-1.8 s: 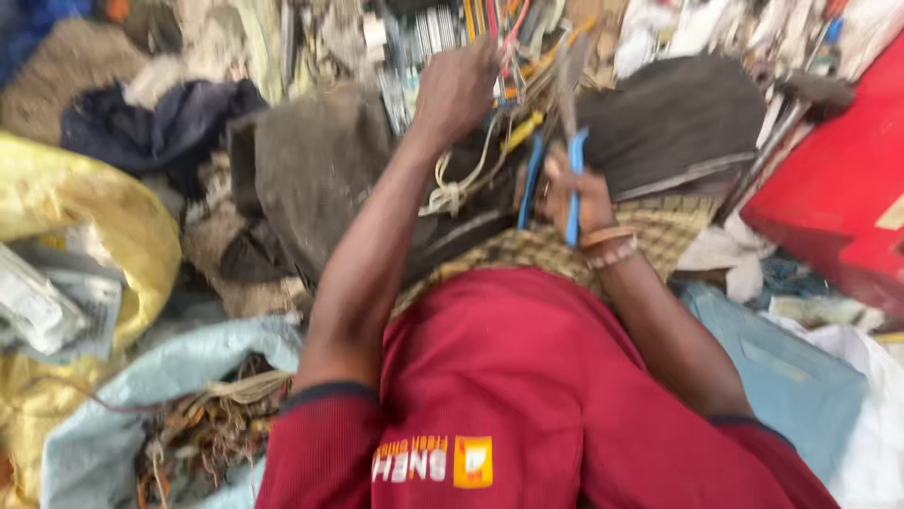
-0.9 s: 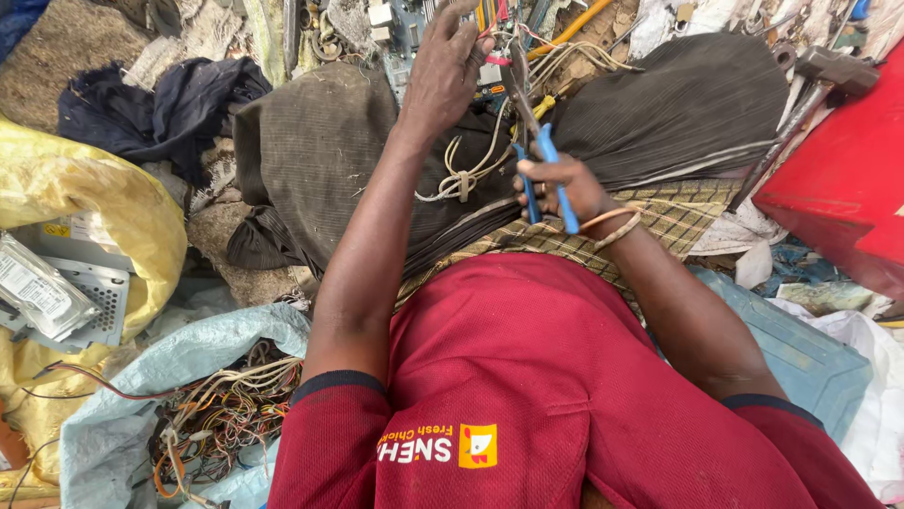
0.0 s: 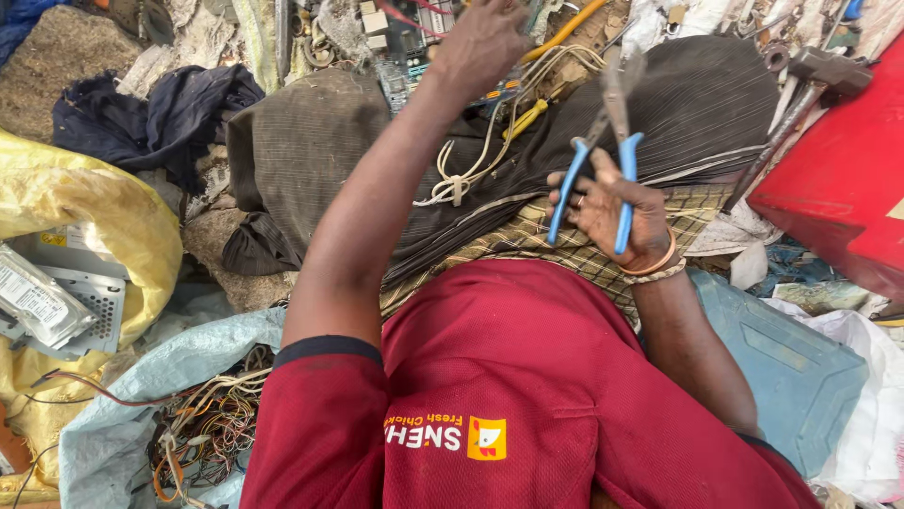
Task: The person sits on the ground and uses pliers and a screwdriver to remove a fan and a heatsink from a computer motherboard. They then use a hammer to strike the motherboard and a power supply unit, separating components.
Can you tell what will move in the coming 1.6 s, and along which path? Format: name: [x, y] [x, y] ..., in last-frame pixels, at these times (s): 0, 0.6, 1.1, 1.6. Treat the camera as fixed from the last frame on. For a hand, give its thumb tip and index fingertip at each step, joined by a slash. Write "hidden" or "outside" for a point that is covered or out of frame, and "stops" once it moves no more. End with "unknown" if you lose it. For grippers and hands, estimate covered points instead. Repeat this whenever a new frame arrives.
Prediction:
blue-handled snips: [609, 127] [582, 55] [546, 55] [575, 75]
orange and white twisted wire: hidden [467, 60] [464, 59] [228, 155]
left hand: [518, 39]/[533, 36] [489, 23]/[488, 13] [483, 23]/[479, 15] [230, 123]/[216, 113]
right hand: [610, 179]/[575, 141] [643, 106]/[639, 27] [583, 108]/[590, 51] [597, 106]/[566, 99]

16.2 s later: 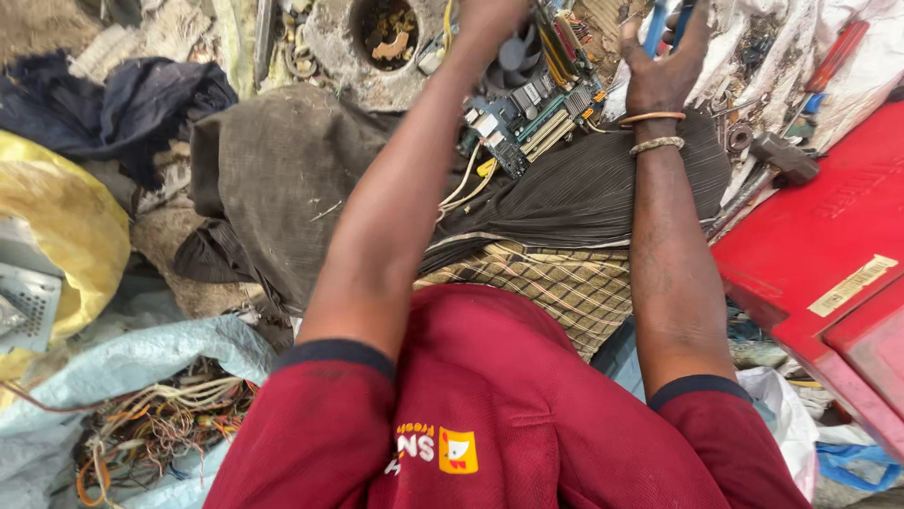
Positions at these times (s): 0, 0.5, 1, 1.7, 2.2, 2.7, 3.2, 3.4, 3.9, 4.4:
blue-handled snips: [670, 17] [600, 43] [528, 64] [486, 117] [514, 168] outside [516, 19] [507, 26] [530, 98] [635, 64]
computer motherboard with fan: [534, 82] [517, 60] [492, 76] [471, 75] [466, 71] [506, 59] [524, 91] [525, 95] [514, 83] [517, 77]
short thin wire piece: hidden hidden hidden [425, 31] [360, 7] [399, 24] [450, 59] [450, 58] [414, 88] [89, 434]
left hand: outside outside/[437, 20] [372, 3]/[395, 15] [429, 36]/[436, 36] outside/[345, 7] [424, 46]/[391, 20] [456, 79]/[427, 50] [459, 83]/[430, 48] [434, 90]/[407, 84] [101, 434]/[106, 437]
right hand: [616, 7]/outside [611, 79]/outside [553, 135]/[581, 42] [512, 177]/[527, 114] [526, 216]/[562, 159] [630, 71]/outside [656, 43]/outside [627, 54]/outside [547, 176]/[575, 90] [590, 114]/[638, 57]

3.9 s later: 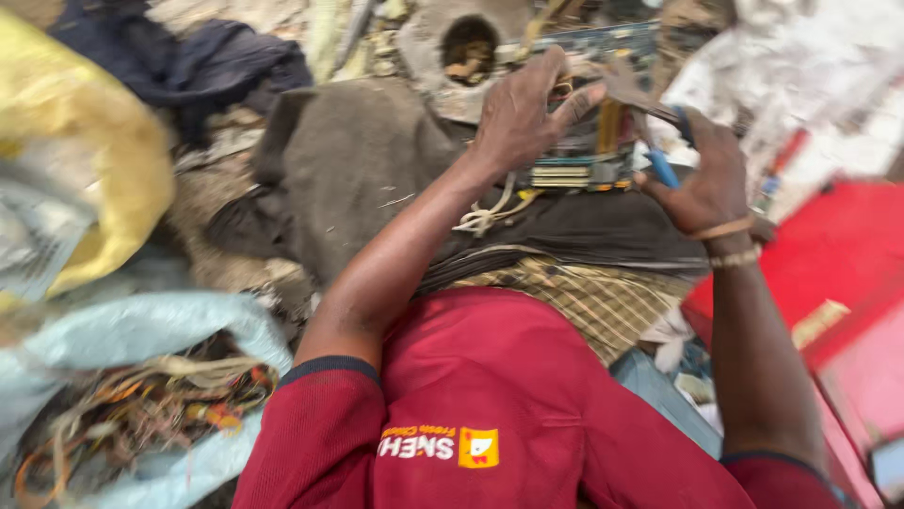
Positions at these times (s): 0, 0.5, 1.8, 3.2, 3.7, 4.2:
blue-handled snips: [638, 116] [709, 111] [643, 212] [560, 97] [559, 162] [551, 177]
short thin wire piece: [562, 85] [88, 401] hidden hidden hidden hidden
yellow and black power cable: [537, 25] hidden hidden [554, 34] [605, 38] hidden
left hand: [583, 89]/[554, 81] [106, 401]/[104, 408] unknown
right hand: [638, 183]/[681, 115] [664, 143]/[704, 106] [623, 274]/[597, 223] [558, 120]/[520, 114] [554, 213]/[516, 195] [539, 225]/[512, 201]

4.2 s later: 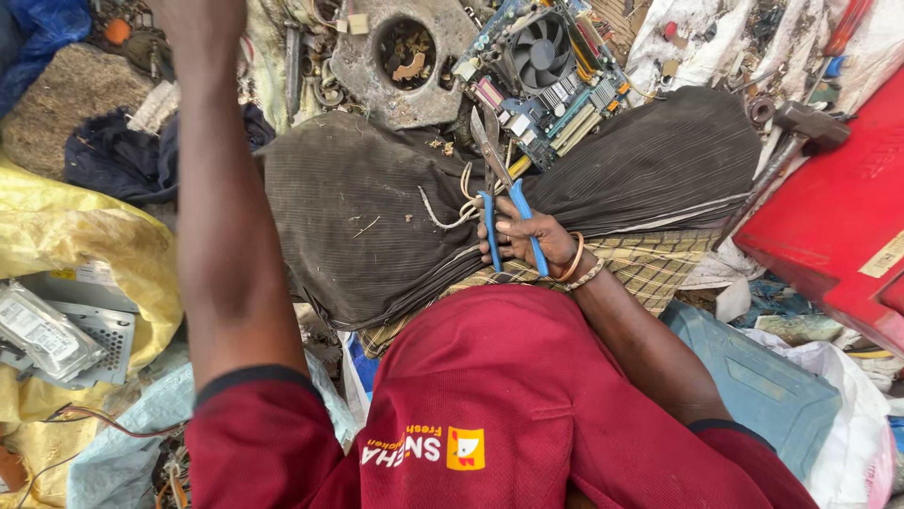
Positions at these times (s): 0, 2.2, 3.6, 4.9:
computer motherboard with fan: [544, 78] [544, 78] [544, 78] [484, 60]
right hand: [502, 225]/[477, 202] [674, 146]/[675, 141] [794, 267]/[783, 266] [793, 31]/[823, 18]

